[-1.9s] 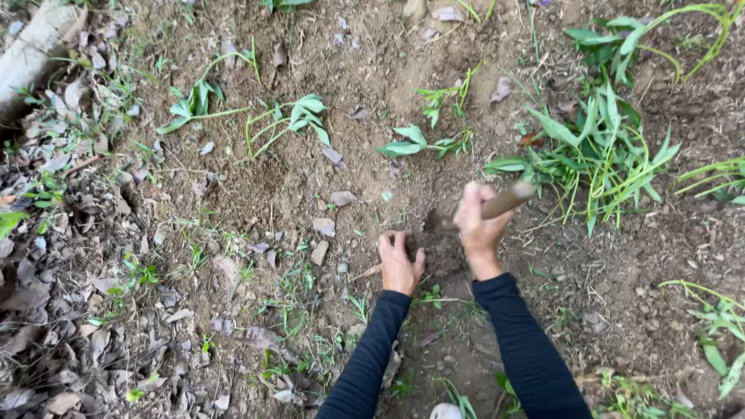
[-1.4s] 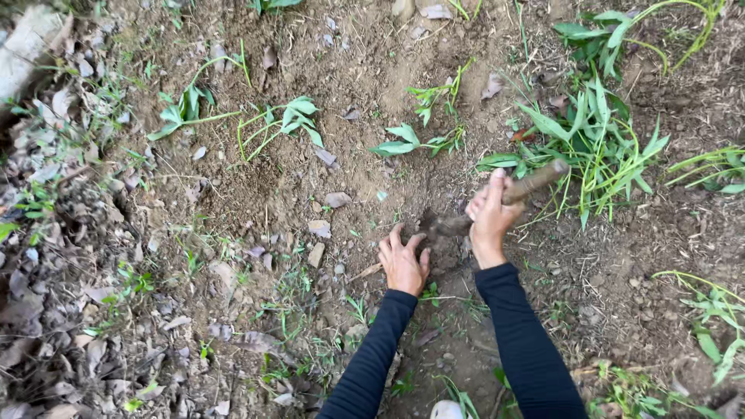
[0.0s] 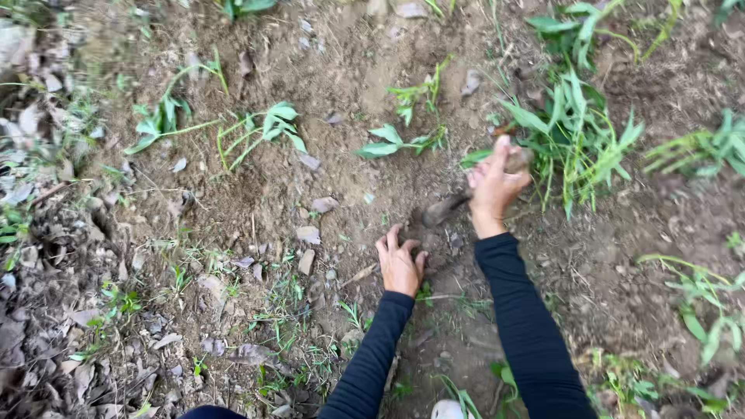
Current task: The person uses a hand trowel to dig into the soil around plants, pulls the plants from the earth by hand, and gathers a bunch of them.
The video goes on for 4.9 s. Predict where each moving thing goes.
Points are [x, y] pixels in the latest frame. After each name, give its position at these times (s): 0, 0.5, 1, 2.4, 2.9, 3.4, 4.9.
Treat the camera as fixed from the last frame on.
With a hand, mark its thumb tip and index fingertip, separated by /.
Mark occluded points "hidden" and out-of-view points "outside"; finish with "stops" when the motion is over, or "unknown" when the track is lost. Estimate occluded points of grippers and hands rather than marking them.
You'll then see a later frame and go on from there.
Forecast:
wooden-handled hand trowel: [480, 189] [479, 195] [489, 193] [443, 188] [423, 184] [403, 160] [444, 170]
left hand: [424, 254]/[416, 244] [424, 255]/[413, 242] [423, 255]/[418, 229] [424, 256]/[418, 240] [423, 255]/[418, 240] [423, 259]/[418, 244] [434, 249]/[418, 236]
right hand: [503, 140]/[499, 151] [495, 157]/[489, 178] [531, 149]/[522, 165] [434, 160]/[435, 176] [402, 171]/[417, 187] [371, 134]/[383, 148] [434, 145]/[437, 157]

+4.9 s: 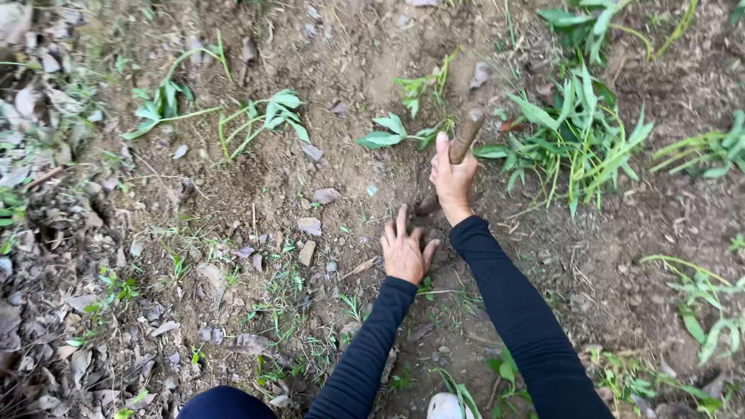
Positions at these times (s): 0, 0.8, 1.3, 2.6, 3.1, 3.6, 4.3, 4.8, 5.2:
wooden-handled hand trowel: [451, 164] [449, 142] [476, 210] [472, 211] [469, 195] [467, 223] [606, 228] [596, 228] [604, 218]
left hand: [436, 244]/[421, 230] [434, 248]/[423, 235] [433, 247]/[422, 236] [434, 247]/[422, 239] [432, 253]/[424, 240] [412, 237]/[413, 231] [524, 213]/[521, 209] [570, 176]/[566, 173] [573, 183]/[564, 181]
right hand: [441, 138]/[443, 151] [438, 120]/[437, 139] [466, 186]/[470, 198] [464, 189]/[471, 199] [463, 171]/[464, 190] [449, 209]/[458, 226] [625, 195]/[619, 198] [600, 193]/[599, 190] [613, 183]/[616, 189]

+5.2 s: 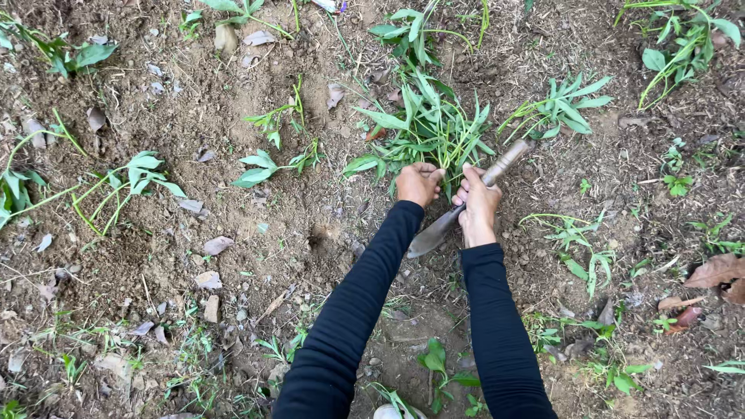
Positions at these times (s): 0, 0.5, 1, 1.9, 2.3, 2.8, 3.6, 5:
wooden-handled hand trowel: [470, 198] [469, 199] [481, 191] [436, 181] [399, 196] [380, 211] [381, 210] [348, 211]
leafy green vine cutting: hidden [429, 122] [381, 102] [309, 176] [317, 189] [323, 188] [317, 186] [310, 191]
left hand: [442, 172]/[436, 172] [436, 158]/[435, 156] [385, 153]/[384, 146] [307, 223]/[308, 216] [311, 230]/[309, 226] [314, 232]/[315, 223] [318, 230]/[305, 228] [307, 269]/[299, 260]
right hand: [467, 166]/[472, 170] [464, 168]/[468, 171] [466, 168]/[487, 161] [424, 146]/[451, 142] [377, 173]/[396, 160] [360, 186]/[364, 191] [373, 186]/[374, 212] [335, 185]/[342, 204]

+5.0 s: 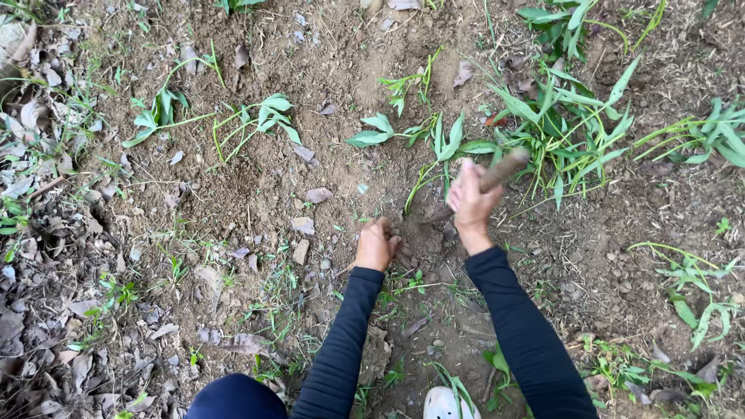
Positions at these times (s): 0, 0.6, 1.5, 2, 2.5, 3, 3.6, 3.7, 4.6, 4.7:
wooden-handled hand trowel: [471, 190] [462, 190] [474, 181] [465, 184] [465, 188] [469, 188] [480, 196] [495, 193] [461, 205] [479, 199]
left hand: [396, 238]/[391, 227] [407, 226]/[407, 219] [411, 234]/[397, 217] [411, 233]/[397, 217] [422, 246]/[415, 231] [407, 231]/[403, 221] [420, 245]/[410, 226] [420, 247]/[410, 227] [413, 246]/[408, 242] [415, 242]/[408, 237]
right hand: [466, 161]/[466, 181] [459, 164]/[458, 181] [460, 157]/[459, 175] [456, 154]/[459, 170] [459, 161]/[461, 176] [459, 161]/[460, 173] [467, 169]/[466, 187] [485, 169]/[483, 193] [447, 183]/[453, 195] [469, 176]/[470, 189]

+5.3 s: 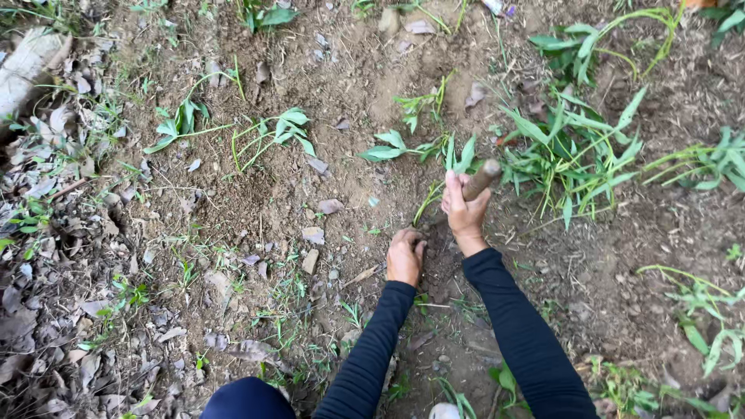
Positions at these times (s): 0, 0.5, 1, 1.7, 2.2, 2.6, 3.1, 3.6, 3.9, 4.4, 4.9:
wooden-handled hand trowel: [461, 200] [485, 201] [459, 206] [465, 195] [494, 193] [493, 193] [485, 202] [467, 198] [474, 191] [464, 202] [472, 198]
right hand: [449, 173]/[453, 189] [474, 178]/[470, 198] [448, 183]/[451, 191] [454, 173]/[460, 180] [484, 167]/[483, 188] [479, 173]/[481, 189] [471, 182]/[472, 200] [452, 176]/[454, 192] [461, 167]/[463, 181] [449, 179]/[454, 198] [461, 175]/[463, 187]

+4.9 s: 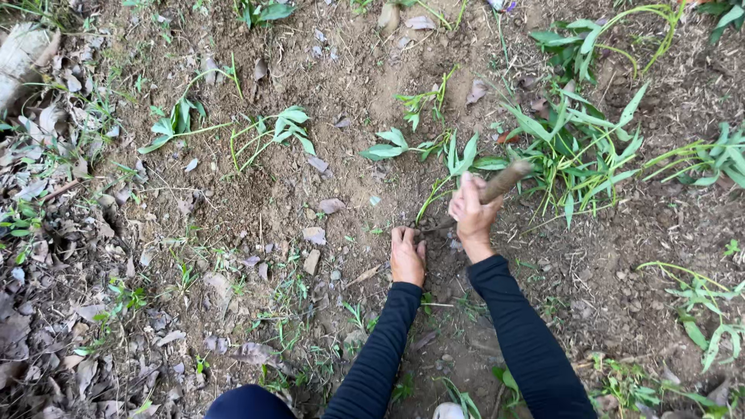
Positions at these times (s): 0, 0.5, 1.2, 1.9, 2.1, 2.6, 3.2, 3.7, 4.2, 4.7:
wooden-handled hand trowel: [476, 199] [484, 194] [483, 205] [515, 216] [525, 224] [482, 217] [500, 217] [473, 218] [477, 215] [494, 215]
left hand: [421, 244]/[416, 234] [422, 246]/[416, 236] [420, 246]/[417, 235] [442, 318]/[435, 296] [449, 296]/[442, 286] [423, 248]/[420, 241] [425, 252]/[419, 249] stops
right hand: [465, 176]/[467, 188] [475, 170]/[474, 187] [474, 181]/[477, 200] [504, 192]/[505, 218] [517, 197]/[516, 224] [471, 191]/[475, 207] [489, 193]/[486, 213] [465, 192]/[470, 206] [467, 190]/[468, 209] [483, 190]/[482, 204]

